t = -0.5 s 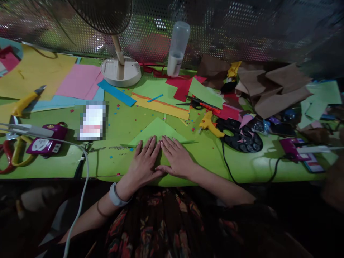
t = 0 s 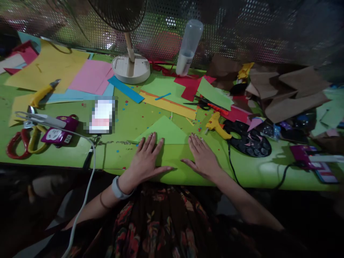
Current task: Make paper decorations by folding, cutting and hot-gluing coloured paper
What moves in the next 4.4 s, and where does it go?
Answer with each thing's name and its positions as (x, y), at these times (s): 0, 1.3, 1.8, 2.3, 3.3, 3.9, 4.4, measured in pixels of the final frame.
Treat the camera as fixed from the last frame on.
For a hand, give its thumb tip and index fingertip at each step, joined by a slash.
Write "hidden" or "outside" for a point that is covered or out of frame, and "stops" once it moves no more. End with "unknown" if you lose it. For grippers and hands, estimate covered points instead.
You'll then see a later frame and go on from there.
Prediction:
left hand: (170, 168)/(162, 138) (174, 174)/(170, 142) (140, 161)/(134, 133) (150, 144)/(154, 143) (165, 151)/(166, 135) (171, 161)/(169, 136) (171, 160)/(170, 136)
right hand: (180, 161)/(188, 138) (162, 163)/(169, 140) (188, 158)/(195, 142) (174, 144)/(171, 145) (170, 138)/(171, 139) (174, 138)/(178, 140) (172, 143)/(172, 132)

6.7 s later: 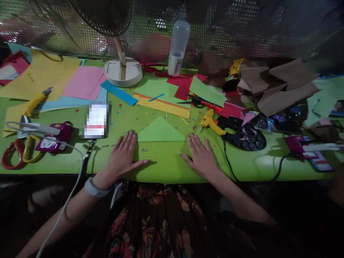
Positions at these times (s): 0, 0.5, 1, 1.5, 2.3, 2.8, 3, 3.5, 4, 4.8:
folded green paper triangle: (161, 132) (159, 131) (160, 132) (156, 126) (158, 127) (163, 127) (162, 128) (164, 125) (161, 125) (166, 129)
left hand: (149, 162)/(138, 134) (167, 169)/(160, 137) (143, 167)/(135, 137) (145, 151)/(145, 149) (151, 126)/(150, 131) (156, 126)/(155, 129) (155, 127)/(153, 130) (162, 137)/(164, 138) (164, 141)/(169, 136) (166, 140)/(165, 143)
right hand: (182, 154)/(188, 138) (157, 153)/(158, 136) (183, 149)/(188, 136) (170, 139)/(175, 141) (174, 121)/(176, 125) (161, 145)/(150, 146) (159, 146)/(151, 147) (161, 130)/(164, 129) (162, 130)/(163, 128) (157, 124)/(163, 129)

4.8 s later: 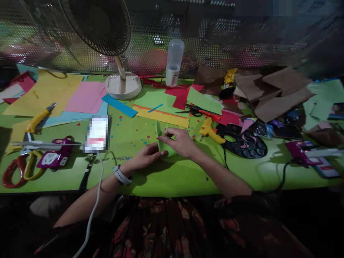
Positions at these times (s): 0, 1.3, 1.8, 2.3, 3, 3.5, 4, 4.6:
folded green paper triangle: (166, 140) (150, 128) stops
left hand: (167, 152)/(165, 155) (150, 134)/(153, 139) (152, 136)/(153, 144) (151, 135)/(150, 144) (149, 135)/(152, 140) (151, 135)/(149, 147) (153, 136)/(154, 140) (151, 135)/(152, 140)
right hand: (157, 137)/(163, 141) (160, 134)/(162, 128) (166, 129)/(165, 130) (178, 119)/(173, 119) (168, 127)/(171, 133) (175, 122)/(173, 122) (158, 137)/(159, 134) (183, 115)/(178, 115)

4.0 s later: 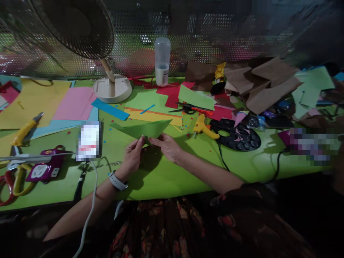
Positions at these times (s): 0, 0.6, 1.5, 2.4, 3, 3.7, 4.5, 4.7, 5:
folded green paper triangle: (145, 130) (144, 132) (152, 141) (155, 137) (148, 149) (145, 147) (141, 144) stops
right hand: (150, 139)/(151, 136) (174, 114)/(169, 115) (158, 135)/(165, 135) (156, 158)/(156, 154) (163, 159)/(155, 158) (164, 166)/(158, 165) (154, 148)/(160, 152) (155, 155)/(159, 158) (155, 161)/(155, 162)

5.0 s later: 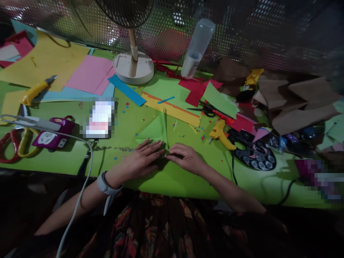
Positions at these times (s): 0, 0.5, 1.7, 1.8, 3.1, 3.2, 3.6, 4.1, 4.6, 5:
folded green paper triangle: (157, 135) (159, 137) (169, 134) (167, 134) (169, 140) (169, 140) (167, 143) (166, 142) (158, 133) (163, 134)
left hand: (158, 165)/(168, 152) (159, 139)/(161, 144) (169, 144)/(170, 138) (169, 145)/(171, 140) (171, 147)/(172, 141) (171, 147)/(172, 142) (171, 147)/(171, 142) (169, 146)/(170, 144) (163, 139)/(163, 136) (165, 160)/(165, 166)
right hand: (167, 157)/(165, 157) (170, 167)/(161, 166) (174, 142)/(175, 142) (174, 141)/(175, 141) (176, 141)/(178, 137) (176, 142)/(178, 138) (176, 141)/(176, 139) (176, 140)/(174, 135) (171, 156)/(162, 158) (173, 153)/(166, 153)

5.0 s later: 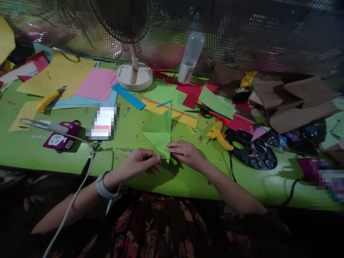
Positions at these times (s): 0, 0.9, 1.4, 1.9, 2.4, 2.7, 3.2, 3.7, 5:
folded green paper triangle: (161, 134) (159, 130) (160, 131) (158, 134) (158, 134) (160, 136) (158, 144) stops
small black scissors: (200, 112) (200, 112) (200, 112) (200, 112) (200, 112) (200, 112) (200, 112) (200, 111) (166, 166)
left hand: (163, 157)/(163, 164) (158, 153)/(167, 145) (161, 157)/(167, 147) (163, 158)/(167, 147) (164, 160)/(167, 145) (165, 160)/(167, 147) (151, 141)/(156, 134) (152, 149)/(156, 135) (161, 166)/(166, 149)
right hand: (171, 153)/(164, 153) (170, 142)/(174, 148) (169, 146)/(171, 149) (172, 143)/(175, 146) (176, 147)/(176, 145) (181, 137)/(179, 139) (183, 137)/(177, 133) (207, 118)/(204, 115) (171, 176)/(171, 168)

